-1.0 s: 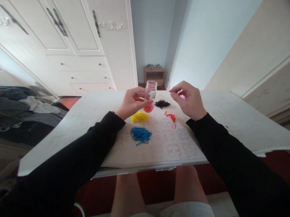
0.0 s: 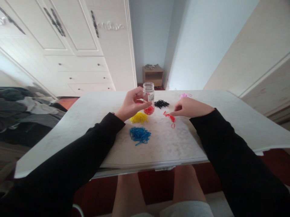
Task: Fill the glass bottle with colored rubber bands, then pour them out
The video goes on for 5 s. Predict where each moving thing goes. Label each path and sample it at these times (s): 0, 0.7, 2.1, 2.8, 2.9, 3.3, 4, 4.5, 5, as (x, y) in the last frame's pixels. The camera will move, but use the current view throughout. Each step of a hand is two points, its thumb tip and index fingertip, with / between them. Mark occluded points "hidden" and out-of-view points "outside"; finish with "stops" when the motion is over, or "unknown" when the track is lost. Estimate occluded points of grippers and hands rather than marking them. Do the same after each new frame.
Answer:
small clear glass bottle: (149, 99) (152, 99) (153, 104) (151, 99) (151, 99) (152, 99) (153, 101) (153, 104) (150, 98)
red rubber bands: (171, 118) (170, 114) (163, 105) (167, 114) (167, 114) (167, 113) (167, 97) (163, 104) (149, 109)
left hand: (153, 105)/(148, 97) (154, 107)/(151, 100) (154, 110)/(154, 102) (156, 105)/(150, 99) (155, 105)/(150, 99) (155, 104)/(150, 99) (153, 108)/(152, 100) (155, 111)/(153, 103) (154, 104)/(148, 98)
right hand: (168, 115)/(178, 116) (174, 116)/(179, 116) (164, 100)/(166, 101) (169, 115)/(164, 114) (171, 116)/(163, 114) (168, 115)/(167, 116) (166, 98)/(169, 99) (164, 101)/(166, 102) (172, 111)/(178, 113)

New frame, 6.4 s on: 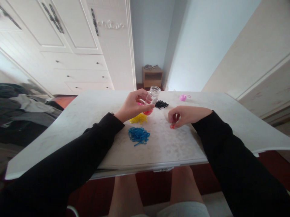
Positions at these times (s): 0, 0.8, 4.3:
small clear glass bottle: (151, 100) (153, 103) (145, 89)
red rubber bands: (148, 112) (142, 104) hidden
left hand: (155, 107)/(150, 100) (153, 109)/(153, 101) (148, 97)/(143, 92)
right hand: (173, 129)/(174, 125) (165, 102)/(169, 102) unknown

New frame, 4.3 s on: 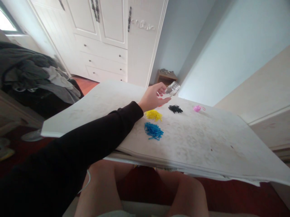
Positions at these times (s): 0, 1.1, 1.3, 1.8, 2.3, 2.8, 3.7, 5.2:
small clear glass bottle: (169, 91) (171, 90) (170, 90) (169, 90) (168, 94) (167, 101) (168, 107) (168, 106)
red rubber bands: hidden hidden hidden hidden (157, 97) (157, 100) (158, 104) (158, 103)
blue rubber bands: (154, 131) (154, 131) (154, 131) (154, 129) (173, 116) (179, 116) (179, 108) (175, 107)
left hand: (169, 99)/(166, 93) (169, 99)/(166, 93) (169, 98)/(166, 92) (168, 98)/(165, 92) (166, 100)/(165, 94) (166, 105)/(167, 99) (166, 110)/(170, 104) (168, 110)/(171, 102)

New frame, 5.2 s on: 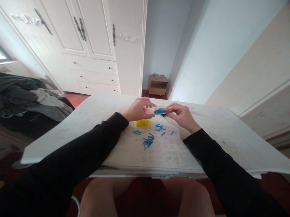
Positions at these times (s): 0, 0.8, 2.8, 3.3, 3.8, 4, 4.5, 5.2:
small clear glass bottle: (155, 111) (154, 110) (155, 107) stops
blue rubber bands: (160, 112) (158, 111) (156, 108) (155, 107) (149, 140) (149, 140) (150, 138) (149, 141)

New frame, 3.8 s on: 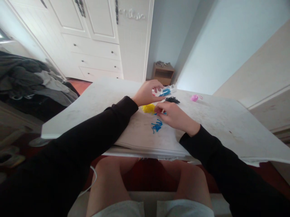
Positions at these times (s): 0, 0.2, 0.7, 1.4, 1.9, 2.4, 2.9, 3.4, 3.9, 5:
small clear glass bottle: (165, 92) (165, 92) (165, 92) (165, 92) (163, 93) (164, 97) (164, 97) (164, 89) (163, 89) (164, 91)
red rubber bands: hidden hidden hidden hidden (153, 95) (155, 96) (155, 96) (158, 99) (161, 99) hidden
blue rubber bands: (157, 125) (157, 125) (158, 124) (157, 126) (179, 88) (171, 97) (168, 97) (166, 85) (162, 94) (157, 95)
left hand: (164, 97)/(163, 90) (164, 98)/(163, 91) (163, 98)/(164, 91) (164, 98)/(164, 91) (163, 98)/(163, 92) (165, 103)/(166, 95) (165, 102)/(166, 95) (167, 94)/(164, 90) (166, 92)/(161, 88) (165, 98)/(162, 92)
right hand: (159, 114)/(155, 115) (163, 118)/(162, 118) (157, 129)/(158, 120) (158, 126)/(158, 128) (178, 91)/(180, 93) (174, 95)/(174, 97) (175, 94)/(175, 96) (186, 88)/(185, 85) (176, 95)/(175, 96) (171, 107)/(171, 108)

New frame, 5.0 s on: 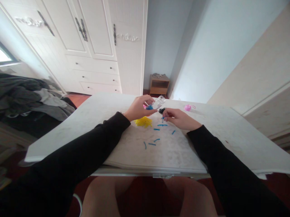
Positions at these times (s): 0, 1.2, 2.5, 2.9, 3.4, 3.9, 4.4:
blue rubber bands: (150, 108) (150, 110) (149, 106) (150, 107) (155, 134) (152, 138) (148, 144)
right hand: (164, 119)/(164, 120) (167, 108)/(168, 108) (164, 125)/(162, 125) (160, 125)/(161, 126) (158, 135)/(159, 136) (155, 141)/(156, 141) (153, 145)/(153, 147)

